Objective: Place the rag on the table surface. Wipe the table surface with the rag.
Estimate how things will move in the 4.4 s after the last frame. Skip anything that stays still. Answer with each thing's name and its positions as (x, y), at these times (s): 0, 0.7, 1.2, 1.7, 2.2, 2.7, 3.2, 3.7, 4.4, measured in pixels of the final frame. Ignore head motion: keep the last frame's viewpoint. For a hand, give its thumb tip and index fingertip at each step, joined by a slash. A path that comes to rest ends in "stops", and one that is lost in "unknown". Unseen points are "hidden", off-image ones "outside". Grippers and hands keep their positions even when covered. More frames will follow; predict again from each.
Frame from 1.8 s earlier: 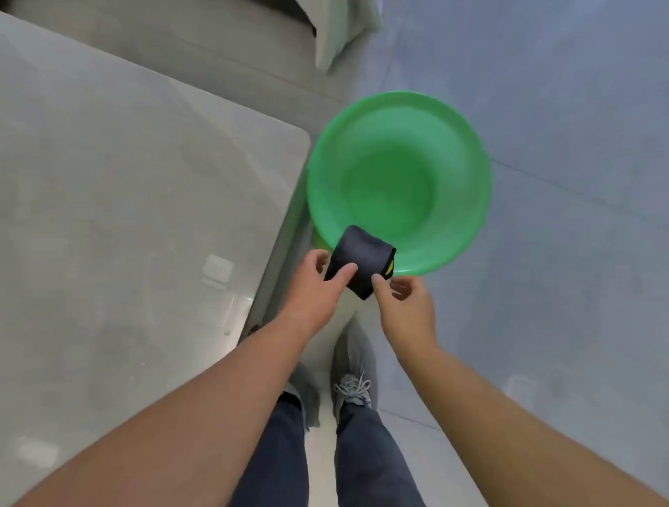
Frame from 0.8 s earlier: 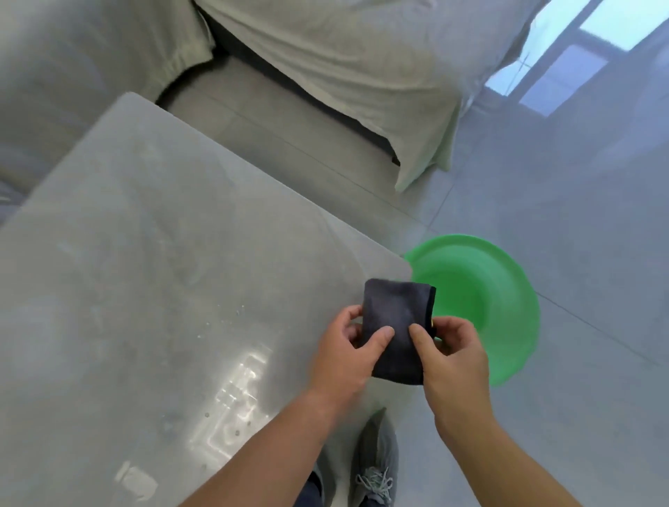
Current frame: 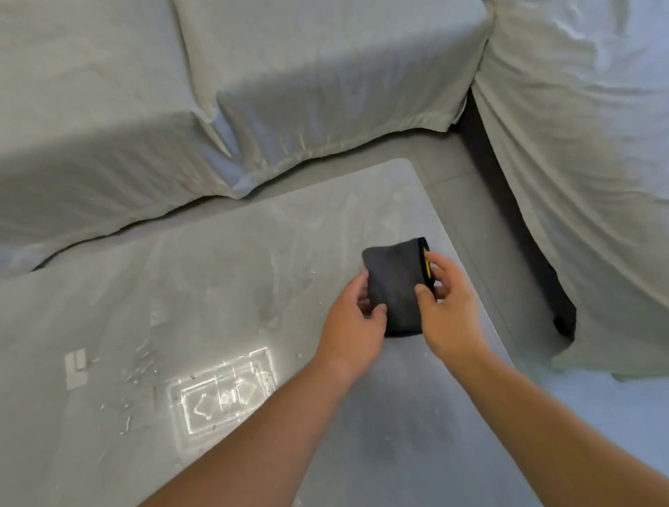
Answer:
dark gray folded rag: (397, 286) (371, 224) (359, 207) (389, 180) (394, 211) (390, 270) (387, 312) (408, 328) (433, 335)
left hand: (380, 304)/(374, 266) (334, 297)/(303, 261) (335, 298)/(300, 266) (338, 301)/(300, 265) (333, 301)/(298, 265) (312, 313)/(278, 278) (346, 356)/(318, 307) (372, 401)/(338, 336) (388, 451)/(355, 377)
right hand: (420, 282)/(422, 253) (358, 246)/(360, 212) (355, 225)/(350, 194) (376, 190)/(384, 162) (381, 224)/(389, 192) (381, 292)/(383, 255) (384, 339)/(377, 302) (410, 354)/(399, 317) (420, 357)/(426, 317)

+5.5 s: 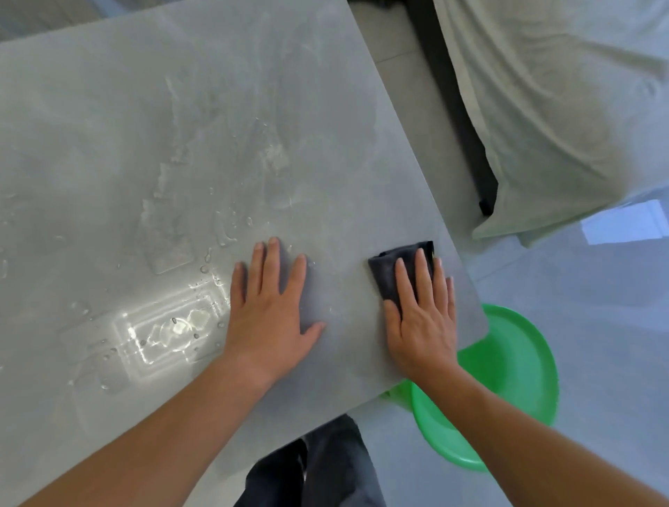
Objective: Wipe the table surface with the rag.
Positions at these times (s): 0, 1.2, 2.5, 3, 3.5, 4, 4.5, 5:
dark gray folded rag: (406, 278) (424, 302) (303, 255) (291, 230) (273, 229) (275, 188) (271, 148) (269, 121)
left hand: (325, 315)/(299, 248) (329, 351)/(299, 279) (225, 312)/(199, 269) (219, 310)/(199, 269) (224, 307)/(159, 232) (215, 246)/(163, 187) (215, 236)/(170, 190) (200, 207)/(171, 187)
right hand: (390, 300)/(404, 262) (408, 326)/(421, 286) (295, 283)/(295, 238) (285, 256)/(283, 212) (271, 258)/(263, 215) (279, 216)/(267, 175) (270, 180)/(261, 139) (270, 152)/(260, 113)

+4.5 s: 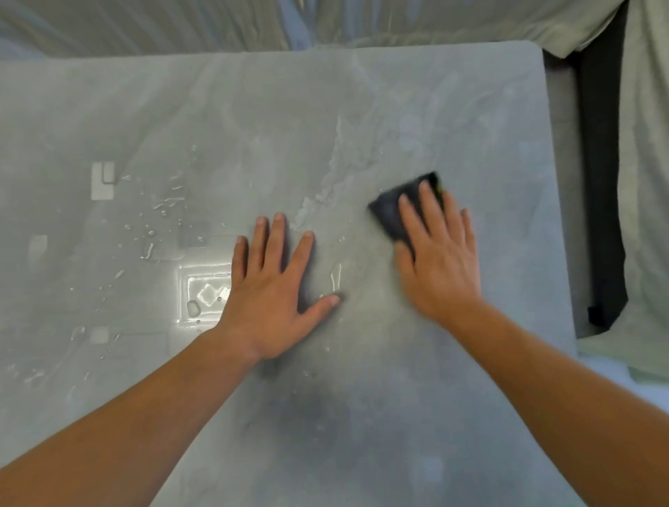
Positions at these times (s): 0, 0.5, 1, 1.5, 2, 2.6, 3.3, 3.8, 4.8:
dark gray folded rag: (414, 213) (421, 186) (382, 162) (367, 122) (354, 63) (343, 151) (398, 175) (383, 207) (334, 334)
left hand: (336, 290)/(306, 228) (331, 256)/(307, 222) (329, 207)/(307, 165) (317, 213)/(306, 165) (314, 212)/(307, 167) (302, 239)/(290, 192) (298, 278)/(290, 232) (287, 278)/(289, 226) (251, 392)/(257, 334)
right hand: (401, 244)/(405, 200) (411, 217)/(414, 174) (379, 194)/(373, 153) (364, 152)/(361, 111) (346, 88)/(349, 47) (337, 184)/(334, 143) (389, 202)/(394, 162) (371, 232)/(379, 192) (328, 370)/(331, 320)

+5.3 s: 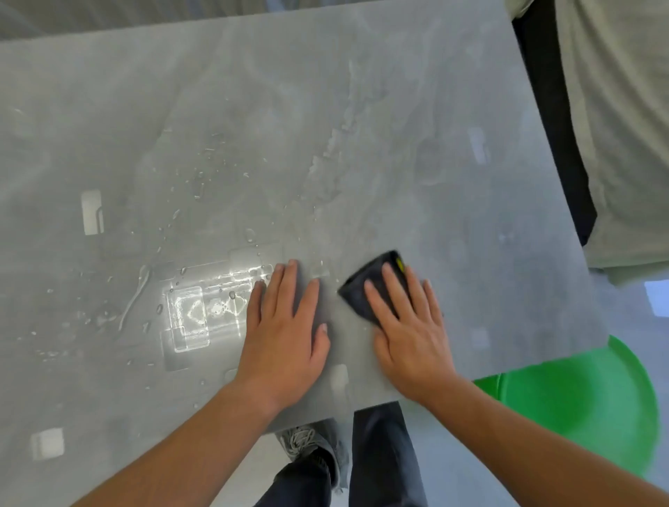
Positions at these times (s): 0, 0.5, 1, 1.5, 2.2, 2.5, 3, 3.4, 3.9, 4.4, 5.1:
dark gray folded rag: (382, 292) (383, 324) (365, 362) (327, 351) (326, 229) (331, 198) (336, 171) (329, 143) (333, 83) (337, 34) (255, 44)
left hand: (323, 321)/(313, 276) (322, 354)/(314, 312) (311, 358)/(310, 322) (273, 341)/(260, 303) (258, 293)/(234, 250) (256, 266)/(237, 231) (252, 255)/(233, 232) (253, 184)/(232, 157) (253, 140)/(233, 117) (240, 110)/(226, 94) (230, 111)/(218, 91)
right hand: (379, 326)/(372, 282) (387, 362)/(373, 318) (368, 398)/(357, 354) (331, 385)/(317, 345) (315, 257)/(318, 216) (326, 225)/(324, 185) (329, 197)/(327, 159) (326, 169)/(321, 136) (329, 108)/(325, 77) (330, 55)/(331, 22) (261, 72)/(248, 43)

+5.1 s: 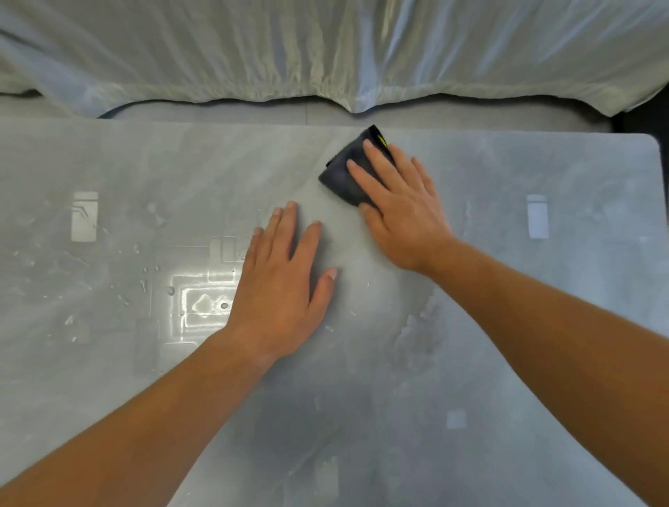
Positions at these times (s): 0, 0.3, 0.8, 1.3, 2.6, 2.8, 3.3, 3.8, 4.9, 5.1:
dark gray folded rag: (365, 170) (345, 189) (363, 261) (382, 275) (376, 412) (409, 400) (385, 488) outside (303, 465) (346, 369)
left hand: (329, 267)/(314, 224) (309, 303)/(296, 265) (307, 327)/(295, 275) (301, 381)/(295, 325) outside/(270, 447) outside/(271, 446) outside/(241, 488) outside outside/(216, 464) outside/(218, 467)
right hand: (366, 204)/(356, 164) (343, 224)/(335, 182) (366, 298)/(353, 256) (385, 308)/(376, 265) (388, 452)/(372, 403) (401, 434)/(405, 383) outside/(376, 468) outside outside/(295, 454) (335, 403)/(338, 352)

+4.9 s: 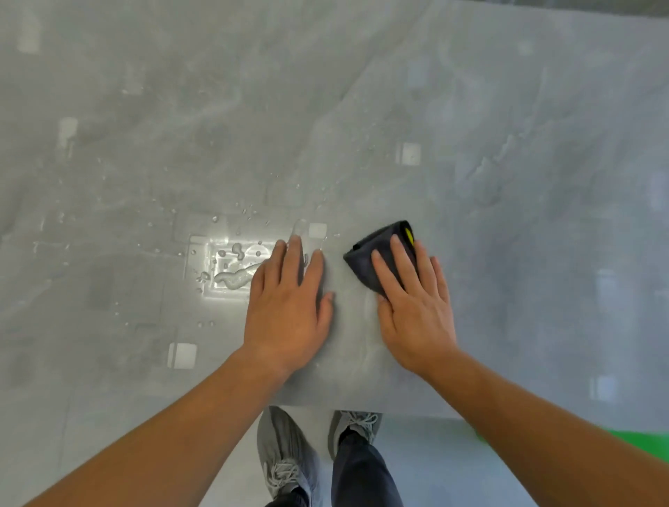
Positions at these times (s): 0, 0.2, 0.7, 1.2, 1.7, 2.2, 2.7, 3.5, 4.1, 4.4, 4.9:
dark gray folded rag: (387, 261) (428, 190) (425, 152) (420, 121) (428, 68) (414, 33) outside (374, 6) (335, 102) (375, 89) (367, 134)
left hand: (327, 292)/(314, 255) (329, 285)/(315, 258) (324, 233)/(314, 213) (318, 140)/(309, 104) (324, 112)/(317, 79) (314, 112)/(314, 77) (315, 115)/(313, 77) (285, 148)/(281, 119) (286, 165)/(280, 137) (287, 187)/(280, 157) (282, 215)/(267, 178)
right hand: (384, 296)/(379, 253) (415, 220)/(421, 177) (414, 181)/(423, 139) (407, 147)/(416, 112) (414, 91)/(426, 57) (404, 57)/(412, 21) (361, 21)/outside (365, 28)/outside (333, 135)/(332, 99) (368, 113)/(373, 78) (360, 161)/(364, 123)

